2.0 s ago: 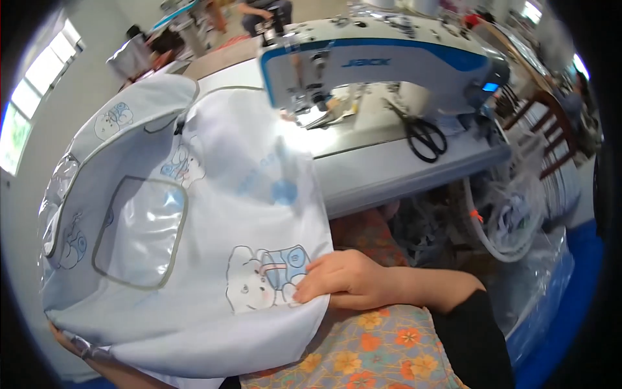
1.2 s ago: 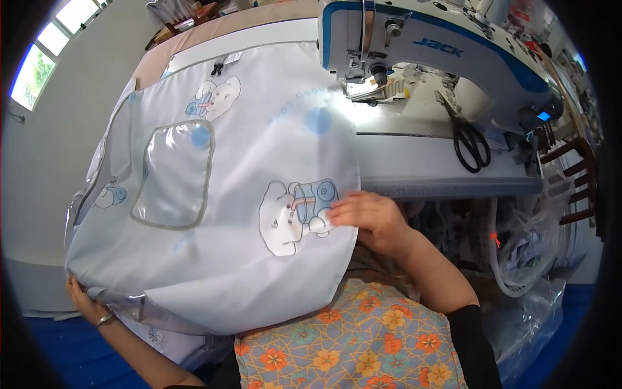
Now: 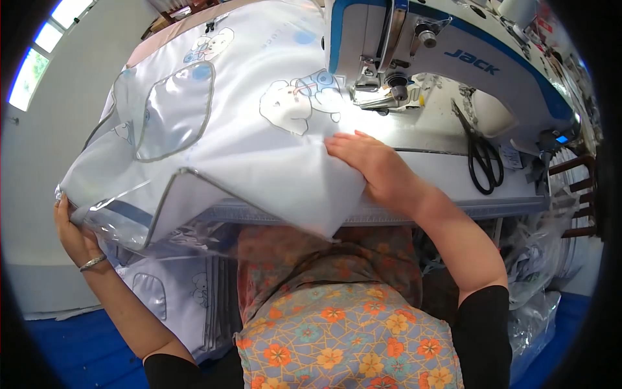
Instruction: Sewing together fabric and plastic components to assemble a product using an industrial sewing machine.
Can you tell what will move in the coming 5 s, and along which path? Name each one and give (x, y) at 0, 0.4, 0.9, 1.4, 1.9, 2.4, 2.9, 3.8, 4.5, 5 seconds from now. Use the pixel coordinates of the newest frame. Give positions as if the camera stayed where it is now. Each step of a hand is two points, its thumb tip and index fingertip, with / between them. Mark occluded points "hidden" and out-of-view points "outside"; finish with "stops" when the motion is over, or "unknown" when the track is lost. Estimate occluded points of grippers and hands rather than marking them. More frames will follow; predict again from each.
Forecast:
white bear-print fabric cover with clear plastic panels: (219, 126) (222, 116) (232, 101) (228, 122) (223, 151) (227, 150) (219, 141) (213, 129) (212, 134) (213, 151)
left hand: (63, 195)/(67, 189) (62, 164)/(66, 156) (105, 103)/(108, 98) (136, 126)/(118, 112) (326, 150)/(338, 126) (342, 149)/(355, 132) (338, 121)/(352, 113) (341, 132)/(350, 116) (305, 99)/(313, 78) (136, 238)/(139, 234)
right hand: (348, 172)/(330, 149) (350, 155)/(329, 130) (347, 158)/(330, 126) (293, 260)/(286, 235) (287, 292)/(290, 304) (296, 292)/(303, 305) (305, 267)/(301, 276) (336, 248)/(331, 264) (331, 263)/(326, 267) (322, 289)/(321, 281)

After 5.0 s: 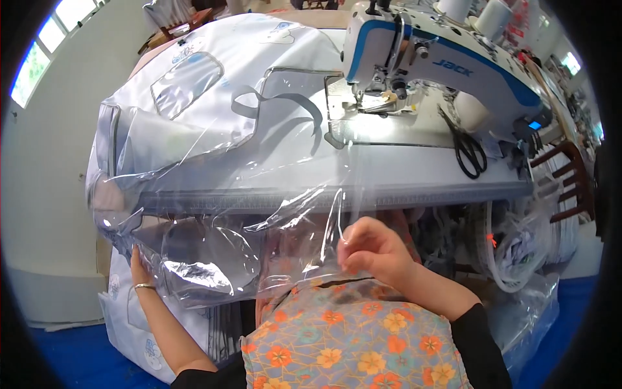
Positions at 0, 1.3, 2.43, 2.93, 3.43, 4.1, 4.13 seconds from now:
white bear-print fabric cover with clear plastic panels: (224, 156) (230, 156) (227, 130) (227, 120) (227, 142) (229, 137) (229, 137)
left hand: (134, 248)/(136, 245) (80, 201)/(81, 206) (79, 136)/(87, 136) (110, 103)/(111, 96) (344, 208)/(357, 175) (347, 160)/(360, 141) (348, 158)/(360, 141)
right hand: (346, 270)/(345, 260) (347, 266)/(336, 267) (342, 257)/(336, 255) (320, 248)/(314, 232) (319, 281)/(304, 270) (320, 269)/(311, 267) (321, 267)/(310, 265)

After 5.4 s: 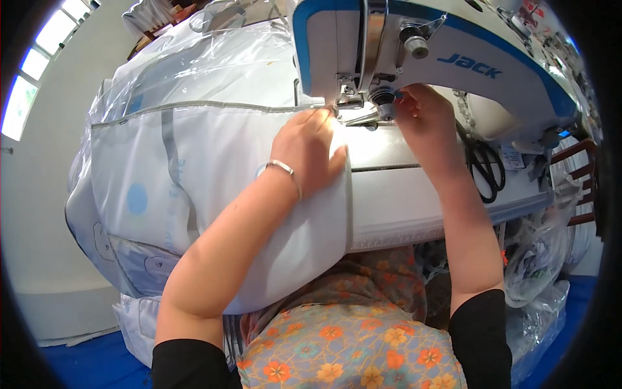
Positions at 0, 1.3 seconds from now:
white bear-print fabric cover with clear plastic panels: (204, 160) (183, 173)
black-handled scissors: (480, 160) (345, 168)
left hand: (339, 150)/(330, 123) (315, 137)/(310, 100)
right hand: (394, 105)/(391, 91) (360, 133)/(335, 156)

